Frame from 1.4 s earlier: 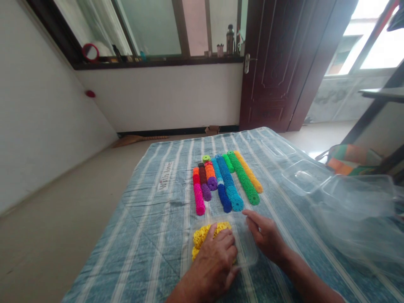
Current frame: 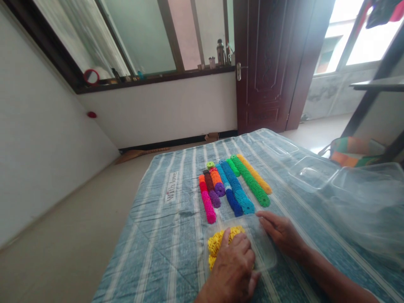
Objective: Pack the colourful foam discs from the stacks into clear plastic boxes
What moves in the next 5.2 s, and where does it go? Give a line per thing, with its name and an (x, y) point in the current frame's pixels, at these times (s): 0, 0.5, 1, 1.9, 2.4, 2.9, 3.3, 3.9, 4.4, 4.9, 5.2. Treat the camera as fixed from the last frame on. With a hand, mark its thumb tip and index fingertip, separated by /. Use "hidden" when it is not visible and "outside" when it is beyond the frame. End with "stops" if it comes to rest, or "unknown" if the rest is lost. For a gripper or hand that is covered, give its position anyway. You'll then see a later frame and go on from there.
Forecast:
stack of yellow foam discs: (223, 237) (223, 237) (224, 237) (224, 239) (223, 240) (226, 238) (225, 239) (226, 238) (226, 238) (230, 234) (247, 235)
left hand: (262, 280)/(259, 261) (262, 281)/(260, 260) (264, 276)/(260, 262) (264, 275)/(259, 263) (263, 268)/(261, 247) (262, 266)/(258, 257) (262, 267)/(259, 261) (261, 268)/(259, 260) (265, 271)/(260, 261) (264, 283)/(258, 253) (257, 269)/(255, 250)
right hand: (260, 220)/(252, 217) (261, 220)/(252, 219) (263, 219)/(254, 218) (259, 233)/(253, 240) (248, 238)/(237, 235) (251, 234)/(245, 239) (251, 234)/(245, 239) (250, 230)/(245, 235) (252, 226)/(245, 228) (259, 236)/(259, 244) (260, 236)/(256, 243)

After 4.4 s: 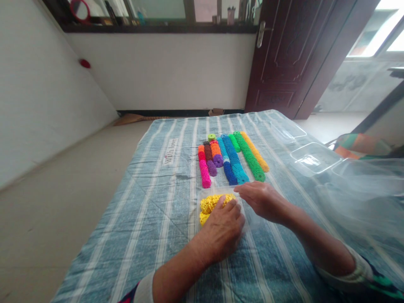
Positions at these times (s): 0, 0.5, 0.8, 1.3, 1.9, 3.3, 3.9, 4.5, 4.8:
stack of yellow foam discs: (215, 202) (220, 199) (235, 201) (225, 204) (226, 202) (233, 204) (229, 207) (231, 203) (230, 201)
left hand: (245, 231)/(243, 223) (243, 239)/(243, 217) (240, 227)/(241, 214) (222, 208)/(220, 208) (223, 208)/(219, 209) (231, 210)/(231, 215) (225, 208)/(234, 211) (223, 207)/(229, 211) unknown
right hand: (242, 194)/(235, 196) (247, 204)/(245, 210) (247, 204)/(242, 209) (239, 200)/(229, 202) (235, 199)/(236, 201) (249, 210)/(245, 217) (250, 208)/(239, 215) (242, 202)/(235, 206) (236, 202)/(227, 198)

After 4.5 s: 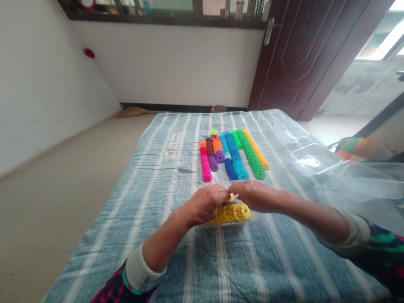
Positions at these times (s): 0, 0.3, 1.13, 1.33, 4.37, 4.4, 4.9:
right hand: (241, 198)/(233, 201) (235, 197)/(226, 193) (232, 197)/(217, 187) (234, 198)/(217, 190) (209, 136)/(209, 135) (209, 136)/(209, 135) (208, 133)/(208, 131)

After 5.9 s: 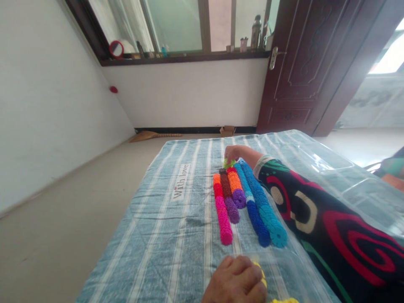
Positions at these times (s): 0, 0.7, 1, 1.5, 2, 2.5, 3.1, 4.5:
stack of yellow foam discs: (261, 273) (261, 271) (263, 274) (268, 279) hidden hidden (267, 278) (266, 272)
bunch of lime green foam discs: (230, 162) (232, 157) (243, 165) (249, 189) (258, 224) (273, 282) (283, 282) (274, 279)
left hand: (268, 289)/(262, 291) (267, 289)/(261, 291) (266, 293)/(269, 295) (264, 283)/(269, 286) (269, 291)/(274, 288) (269, 293)/(274, 293) (265, 294)/(269, 294) (263, 291)/(272, 295)
right hand: (227, 168)/(227, 162) (229, 162)/(228, 155) (244, 173)/(233, 167) (277, 270)/(250, 276) unknown

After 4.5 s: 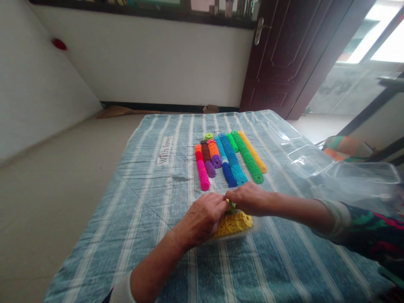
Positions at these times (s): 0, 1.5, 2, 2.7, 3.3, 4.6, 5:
bunch of lime green foam discs: (209, 136) (206, 140) (207, 139) (207, 139) (204, 135) (237, 208) (243, 207)
right hand: (237, 202)/(232, 203) (203, 139)/(207, 137) (203, 140)/(205, 139) (202, 140)/(206, 138) (206, 141)/(206, 138) (237, 205)/(236, 207) (244, 201)/(225, 200)

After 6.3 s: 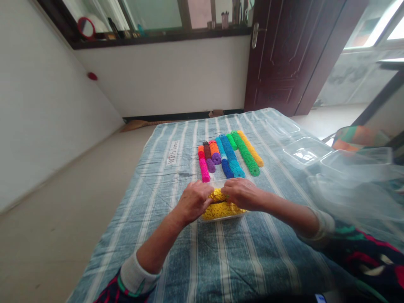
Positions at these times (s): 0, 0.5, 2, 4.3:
clear plastic box: (223, 204) (223, 204) (225, 201) (250, 144)
stack of yellow foam discs: (217, 195) (218, 195) (221, 194) (242, 140)
bunch of lime green foam discs: (230, 194) (231, 194) (231, 194) (257, 140)
bunch of lime green foam discs: (237, 194) (238, 194) (236, 193) (264, 140)
left hand: (211, 199)/(210, 197) (213, 202)/(216, 198) (224, 208)/(226, 197) (234, 149)/(237, 149)
right hand: (228, 197)/(229, 198) (236, 185)/(234, 187) (239, 194)/(239, 200) (270, 142)/(268, 136)

